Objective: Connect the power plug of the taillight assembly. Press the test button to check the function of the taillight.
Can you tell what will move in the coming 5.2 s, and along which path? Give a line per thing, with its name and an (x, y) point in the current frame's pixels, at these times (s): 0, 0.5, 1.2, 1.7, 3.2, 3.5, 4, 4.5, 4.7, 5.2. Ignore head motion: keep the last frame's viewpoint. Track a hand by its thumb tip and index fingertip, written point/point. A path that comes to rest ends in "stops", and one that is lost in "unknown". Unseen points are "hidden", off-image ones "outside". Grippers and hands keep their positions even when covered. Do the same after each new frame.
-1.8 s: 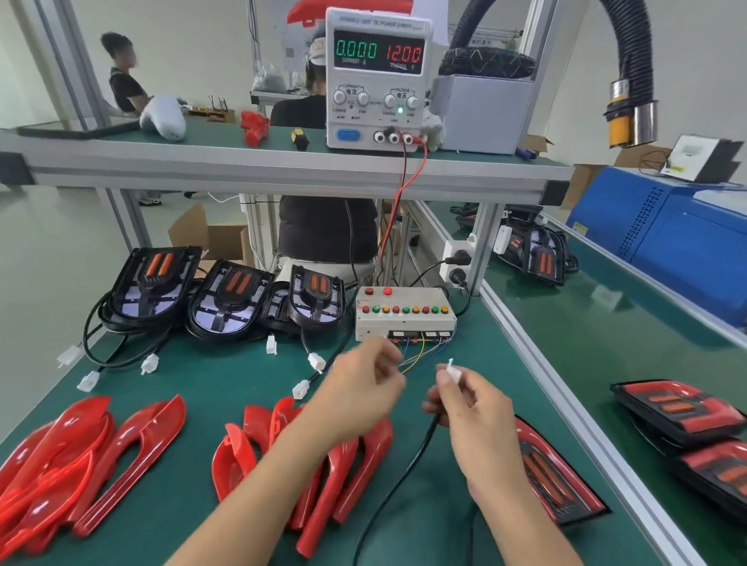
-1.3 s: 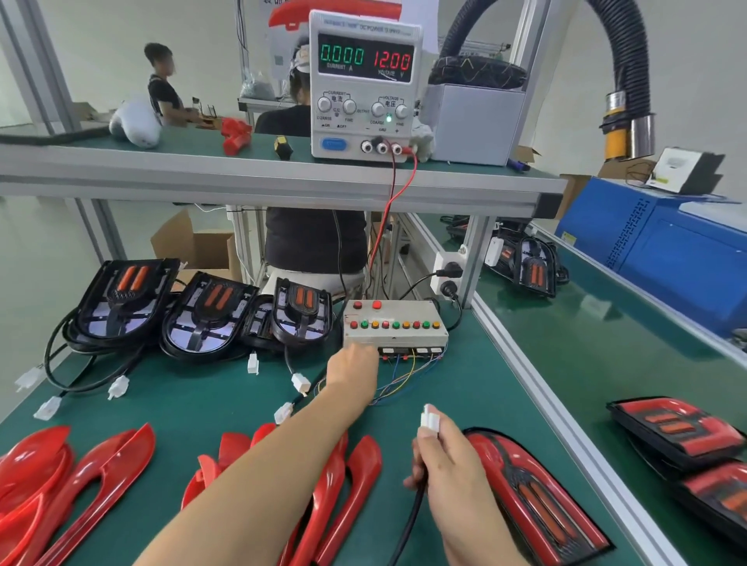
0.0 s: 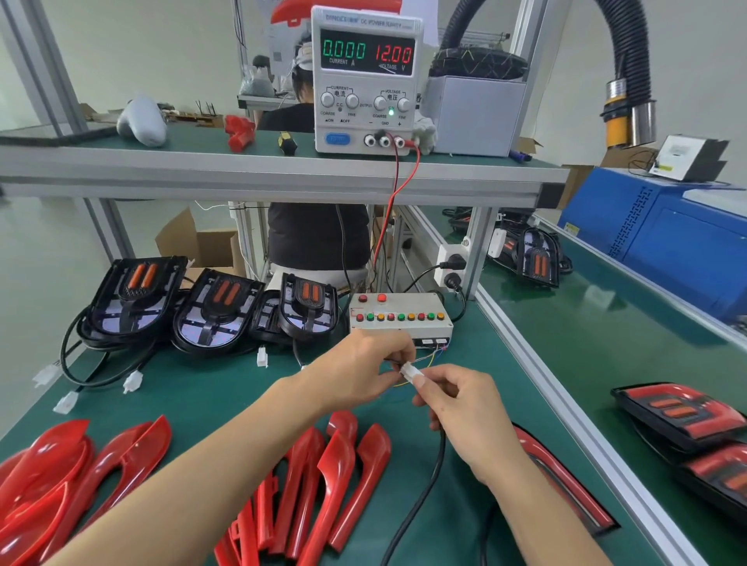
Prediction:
white taillight plug on black cable: (413, 375) (414, 384) (411, 439) stops
white test connector with coloured wires: (405, 368) (407, 380) (406, 426) (409, 427) stops
left hand: (398, 367)/(406, 359) (401, 378)/(411, 366) (360, 359)/(381, 340) (367, 370)/(370, 316) (379, 365)/(378, 315) (379, 364)/(377, 317) (380, 360)/(381, 319) (379, 360)/(379, 315) (377, 360)/(379, 316) (415, 376)/(408, 351)
right hand: (413, 373)/(411, 379) (420, 383)/(414, 390) (400, 455)/(399, 430) (404, 459)/(404, 424) (407, 453)/(406, 421) stops

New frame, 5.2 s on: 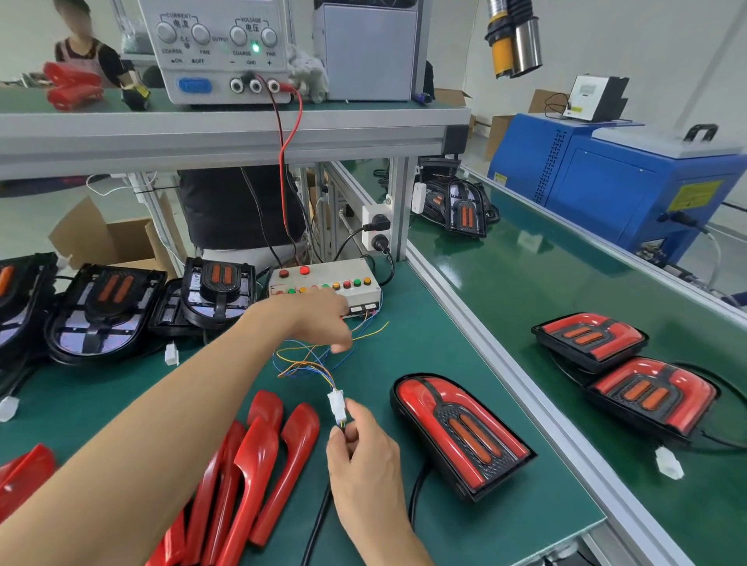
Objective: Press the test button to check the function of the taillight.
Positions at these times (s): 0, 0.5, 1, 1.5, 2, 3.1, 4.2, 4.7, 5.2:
white taillight plug on black cable: (338, 412) (338, 412) (338, 412) (338, 412) (337, 411) (350, 415) (362, 419) (336, 430) (336, 435)
white test connector with coloured wires: (336, 398) (334, 399) (335, 399) (335, 398) (335, 397) (347, 404) (344, 391) (353, 384) (353, 384)
left hand: (335, 348)/(332, 322) (362, 325)/(357, 310) (355, 327)/(356, 300) (353, 329)/(356, 306) (352, 327)/(357, 310) (352, 382)/(324, 398) (339, 379)/(339, 392) (317, 365)/(333, 330) (414, 514)/(376, 488)
right hand: (331, 427)/(331, 397) (333, 428)/(332, 393) (331, 430)/(330, 395) (332, 430)/(330, 395) (330, 432)/(327, 398) (339, 411)/(331, 426) (353, 414)/(344, 445) (309, 439)/(332, 394) (529, 416)/(530, 433)

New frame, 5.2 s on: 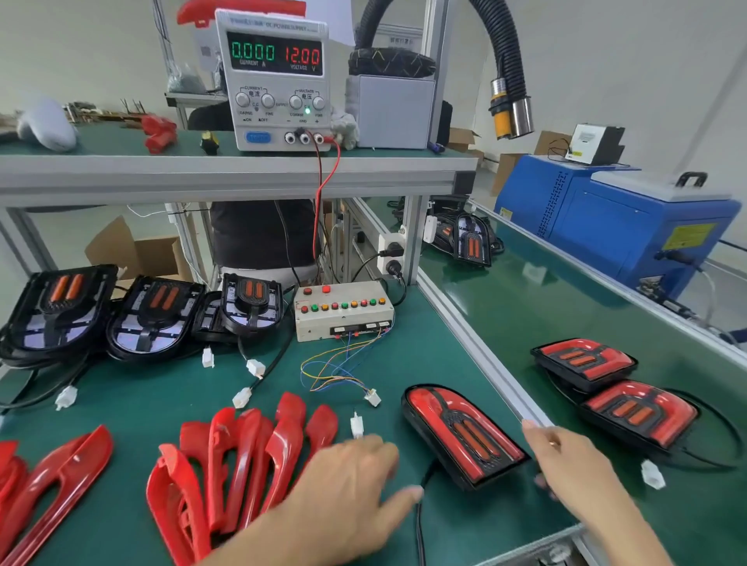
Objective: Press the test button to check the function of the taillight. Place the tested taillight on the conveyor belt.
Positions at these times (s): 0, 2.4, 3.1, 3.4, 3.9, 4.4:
taillight with red covers: (463, 434) outside outside outside outside outside
white taillight plug on black cable: (357, 426) (648, 437) (723, 449) outside outside outside
left hand: (422, 492)/(389, 475) (631, 451)/(662, 474) (630, 558)/outside (622, 560)/outside (611, 562)/outside (604, 557)/outside
right hand: (524, 422)/(526, 440) outside/(701, 559) outside outside outside outside

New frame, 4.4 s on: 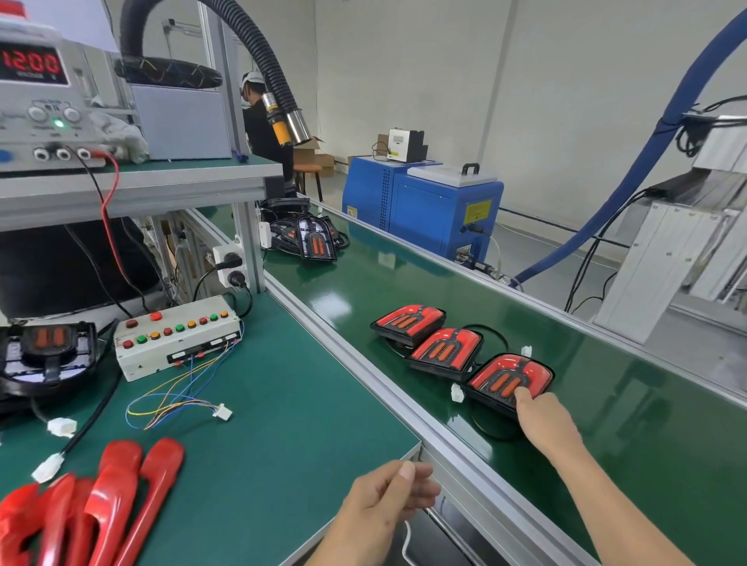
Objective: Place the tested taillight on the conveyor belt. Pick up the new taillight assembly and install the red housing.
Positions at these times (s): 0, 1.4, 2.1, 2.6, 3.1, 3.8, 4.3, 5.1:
black taillight assembly with exposed LED board: (47, 355) (47, 355) hidden hidden (98, 444) (231, 431) (234, 431) (247, 536)
left hand: (408, 464)/(430, 472) outside unknown
right hand: (521, 387)/(529, 412) outside unknown

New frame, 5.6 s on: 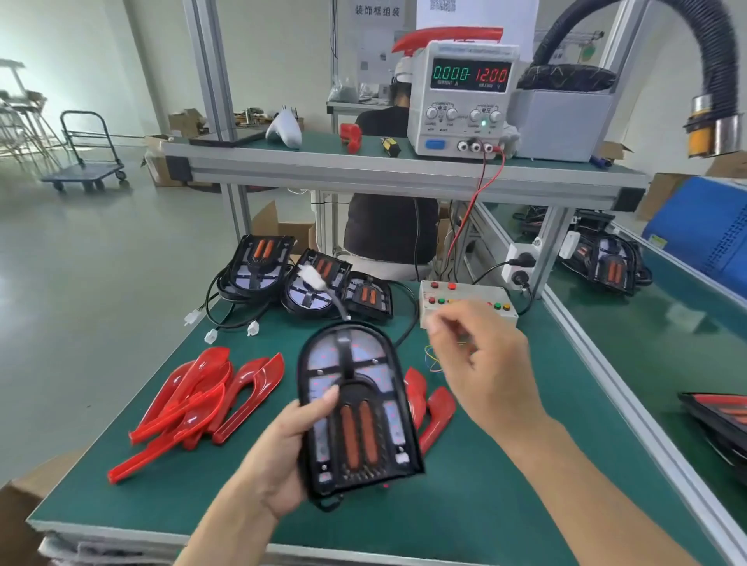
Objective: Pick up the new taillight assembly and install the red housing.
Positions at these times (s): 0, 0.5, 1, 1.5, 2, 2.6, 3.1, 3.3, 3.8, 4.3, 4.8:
black taillight assembly with exposed LED board: (356, 408) (319, 423) (356, 428) (375, 416) (380, 421) (374, 411) (381, 417) (381, 417) (395, 420) stops
curved red plastic cover: (437, 417) (434, 417) (467, 412) (398, 384) (404, 382) (398, 383) (398, 378) (395, 377) (410, 378) stops
left hand: (358, 408)/(371, 402) (290, 404)/(330, 406) (324, 392)/(368, 410) (353, 378)/(380, 397) (364, 380)/(385, 401) (336, 371)/(383, 394) (325, 346)/(365, 363) (356, 335)/(365, 355) (377, 362)/(382, 362) stops
right hand: (430, 320)/(428, 328) (423, 427)/(438, 463) (464, 437)/(474, 470) (406, 423)/(428, 434) (411, 419)/(436, 432) (436, 405)/(421, 405) (427, 419)/(409, 398) (427, 416)/(410, 388) (436, 409)/(430, 382) (439, 407)/(426, 380) (434, 411)/(421, 382)

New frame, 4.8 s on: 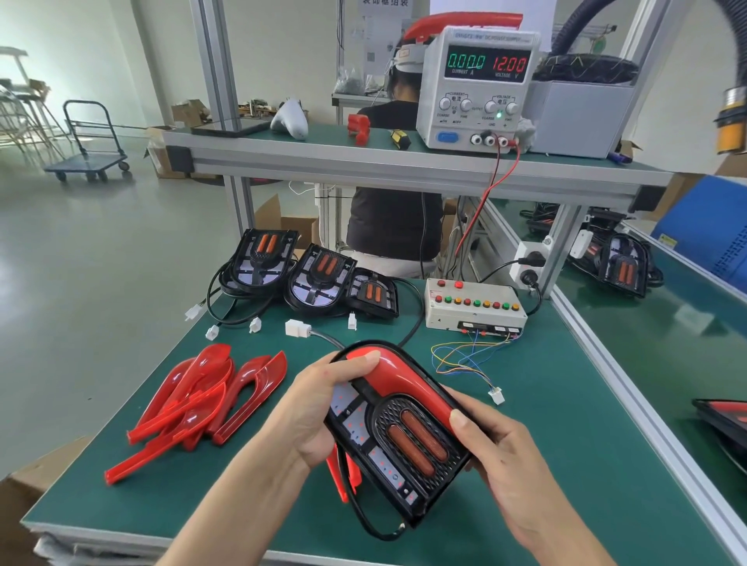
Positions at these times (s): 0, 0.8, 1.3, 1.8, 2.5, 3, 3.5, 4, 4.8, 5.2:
black taillight assembly with exposed LED board: (399, 429) (411, 441) (415, 444) (416, 433) (405, 424) (426, 454) (453, 436) (504, 440) (477, 437) (465, 426)
curved red plastic cover: (417, 386) (423, 399) (415, 397) (432, 387) (420, 375) (446, 407) (486, 411) (537, 417) (511, 412) (499, 402)
curved red plastic cover: (257, 394) (257, 394) (257, 394) (257, 394) (257, 394) (257, 394) (257, 394) (268, 369) (309, 356) (420, 374)
left hand: (383, 365)/(384, 362) (394, 359)/(399, 372) (397, 364)/(398, 374) (393, 364)/(396, 366) (375, 352)/(393, 359) (405, 347)/(414, 372) (383, 326)/(456, 366) (280, 394)/(264, 372) (299, 375)/(302, 357) (424, 382)/(415, 385)
right hand: (444, 419)/(430, 386) (407, 364)/(411, 393) (409, 362)/(396, 375) (441, 382)/(424, 355) (455, 413)/(435, 405) (438, 451)/(425, 424) (466, 450)/(448, 427) (515, 448)/(498, 424) (489, 448)/(478, 420) (473, 433)/(468, 406)

